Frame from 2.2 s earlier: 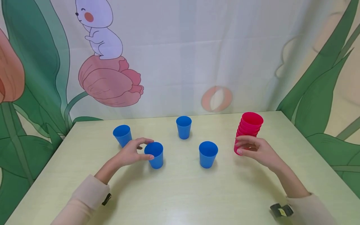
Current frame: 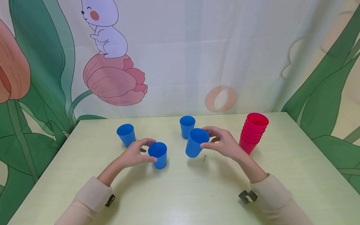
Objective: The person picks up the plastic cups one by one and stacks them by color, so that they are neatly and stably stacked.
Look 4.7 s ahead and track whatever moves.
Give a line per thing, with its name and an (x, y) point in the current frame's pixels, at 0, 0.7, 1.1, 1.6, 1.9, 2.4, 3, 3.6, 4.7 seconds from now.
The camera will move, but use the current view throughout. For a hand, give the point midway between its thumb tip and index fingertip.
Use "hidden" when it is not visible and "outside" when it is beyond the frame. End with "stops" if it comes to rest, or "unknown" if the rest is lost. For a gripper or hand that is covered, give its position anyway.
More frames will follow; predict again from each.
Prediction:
blue plastic cup: (159, 155) (159, 156) (159, 156) (159, 159) (159, 160) stops
blue plastic cup: (196, 142) (179, 136) (171, 134) (165, 136) (162, 140) (159, 145) (158, 150) stops
right hand: (199, 135) (184, 128) (176, 127) (170, 129) (166, 133) (163, 138) (161, 144) (166, 139) (186, 120)

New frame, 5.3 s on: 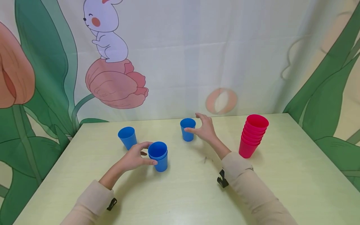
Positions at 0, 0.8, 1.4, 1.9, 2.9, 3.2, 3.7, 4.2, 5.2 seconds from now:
blue plastic cup: (188, 129) (189, 129) (190, 130) (189, 129) (185, 128) (182, 128) (175, 129) (167, 131) (160, 138)
right hand: (190, 120) (188, 123) (188, 124) (187, 124) (183, 121) (180, 121) (174, 122) (167, 124) (160, 131)

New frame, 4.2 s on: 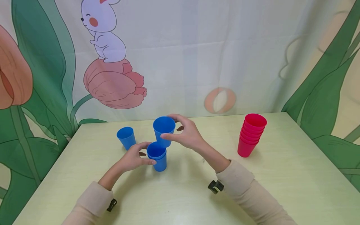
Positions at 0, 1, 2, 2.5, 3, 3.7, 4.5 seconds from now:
blue plastic cup: (160, 164) (160, 164) (160, 165) (153, 165) (136, 168) (117, 170) (117, 170)
blue plastic cup: (157, 152) (157, 152) (157, 152) (150, 157) (132, 161) (112, 162) (112, 160)
blue plastic cup: (164, 131) (156, 139) (156, 148) (149, 149) (130, 153) (108, 155) (108, 155)
left hand: (158, 149) (158, 149) (159, 150) (152, 151) (135, 154) (116, 156) (115, 156)
right hand: (165, 124) (158, 131) (158, 143) (161, 135) (158, 133) (149, 133) (135, 131)

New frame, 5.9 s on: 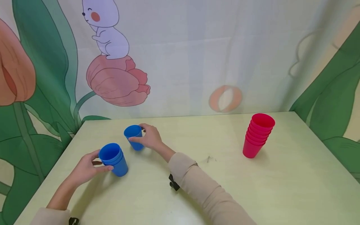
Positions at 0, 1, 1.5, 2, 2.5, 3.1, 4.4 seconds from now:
blue plastic cup: (135, 137) (139, 139) (138, 137) (131, 131) (119, 130) (108, 136) (110, 150)
right hand: (138, 130) (142, 132) (142, 130) (135, 124) (125, 123) (115, 128) (119, 144)

